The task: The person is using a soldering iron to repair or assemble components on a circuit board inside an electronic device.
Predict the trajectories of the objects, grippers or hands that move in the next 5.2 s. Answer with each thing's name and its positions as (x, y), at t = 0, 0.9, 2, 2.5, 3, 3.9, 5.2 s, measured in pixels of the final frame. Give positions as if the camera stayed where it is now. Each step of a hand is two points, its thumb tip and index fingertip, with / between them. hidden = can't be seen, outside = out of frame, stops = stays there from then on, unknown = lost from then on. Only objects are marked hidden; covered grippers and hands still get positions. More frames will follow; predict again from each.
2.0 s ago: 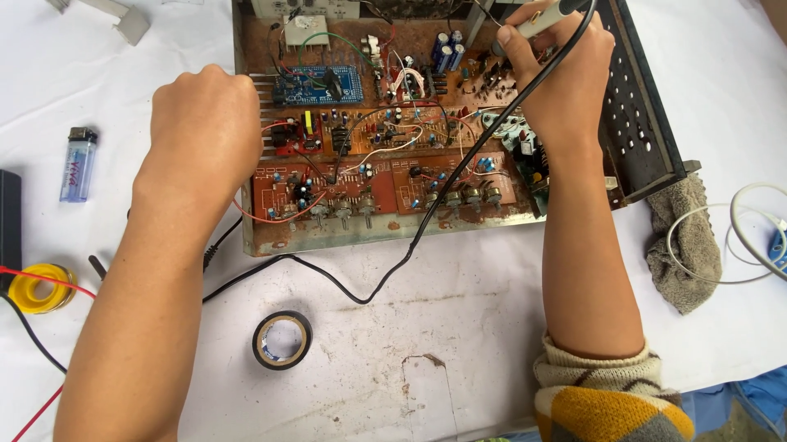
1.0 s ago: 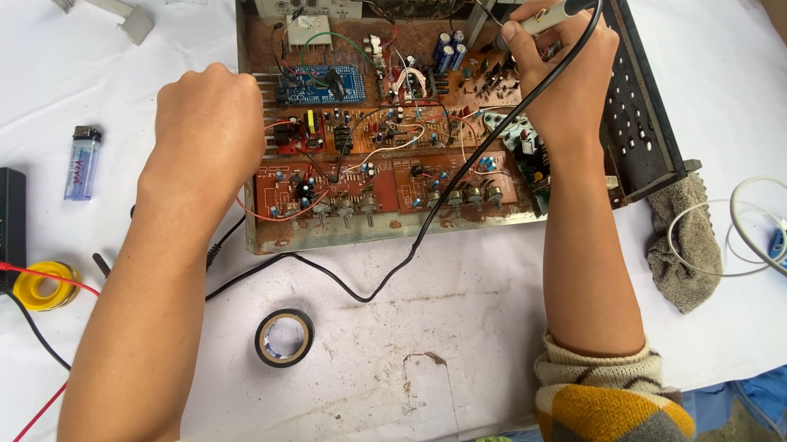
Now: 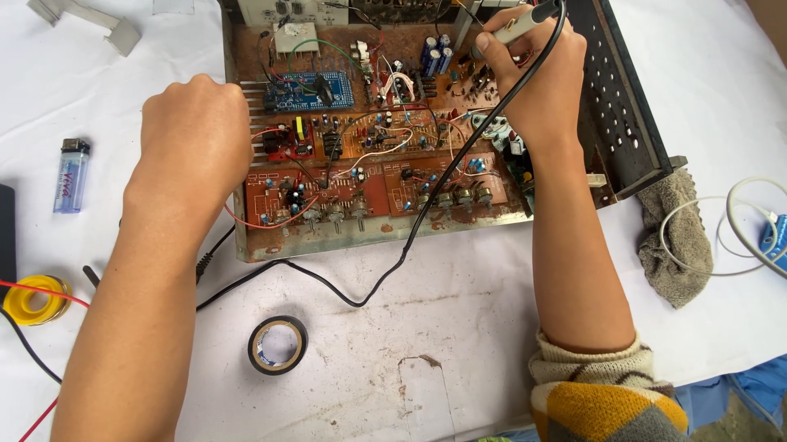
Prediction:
right hand: (484, 31)/(518, 86) (492, 29)/(492, 32) (501, 34)/(505, 37) (492, 27)/(522, 84) (493, 31)/(509, 84) stops

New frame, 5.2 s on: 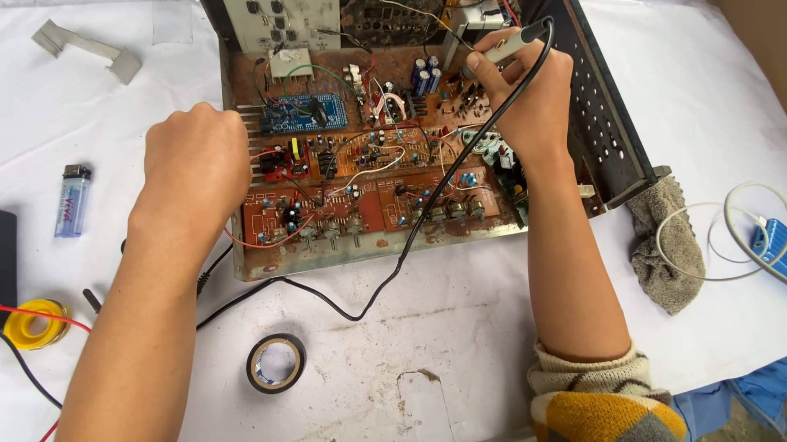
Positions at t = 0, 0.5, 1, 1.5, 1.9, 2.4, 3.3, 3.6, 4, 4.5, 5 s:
right hand: (475, 55)/(497, 101) (477, 54)/(499, 97) (475, 52)/(497, 98) (475, 50)/(478, 67) (474, 52)/(489, 88) (469, 53)/(471, 60) (470, 58)/(472, 72) (470, 57)/(474, 60) (472, 53)/(505, 103) (469, 53)/(485, 88) (471, 53)/(488, 94)

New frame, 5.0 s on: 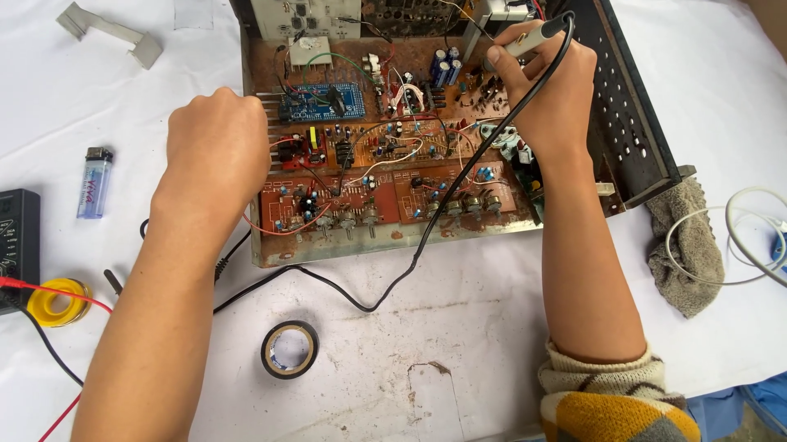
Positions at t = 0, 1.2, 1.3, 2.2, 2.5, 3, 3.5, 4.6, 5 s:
right hand: (495, 46)/(510, 88) (492, 47)/(494, 54) (491, 48)/(493, 50) (491, 44)/(492, 52) stops

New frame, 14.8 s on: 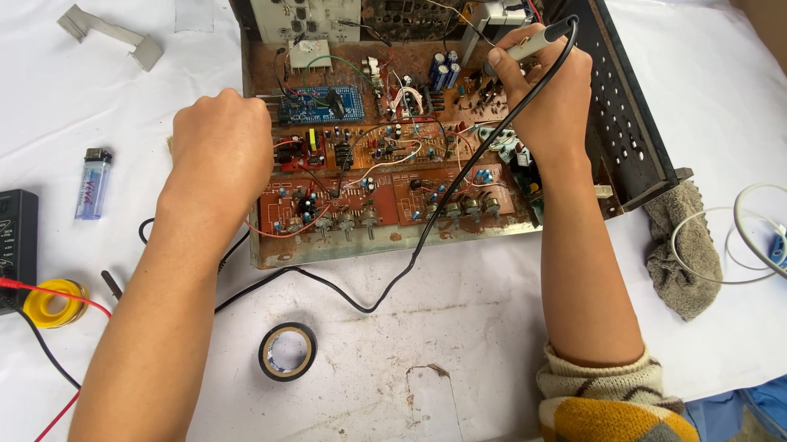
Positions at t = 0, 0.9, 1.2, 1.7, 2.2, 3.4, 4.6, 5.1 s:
left hand: (228, 154)/(246, 159) (228, 152)/(247, 155) (230, 150)/(248, 155) (226, 152)/(245, 159) (227, 152)/(246, 158) (236, 142)/(233, 148) stops
right hand: (496, 46)/(496, 67) (493, 37)/(497, 59) (488, 42)/(496, 62) (487, 43)/(491, 62) (491, 41)/(494, 57) (503, 44)/(510, 53) stops

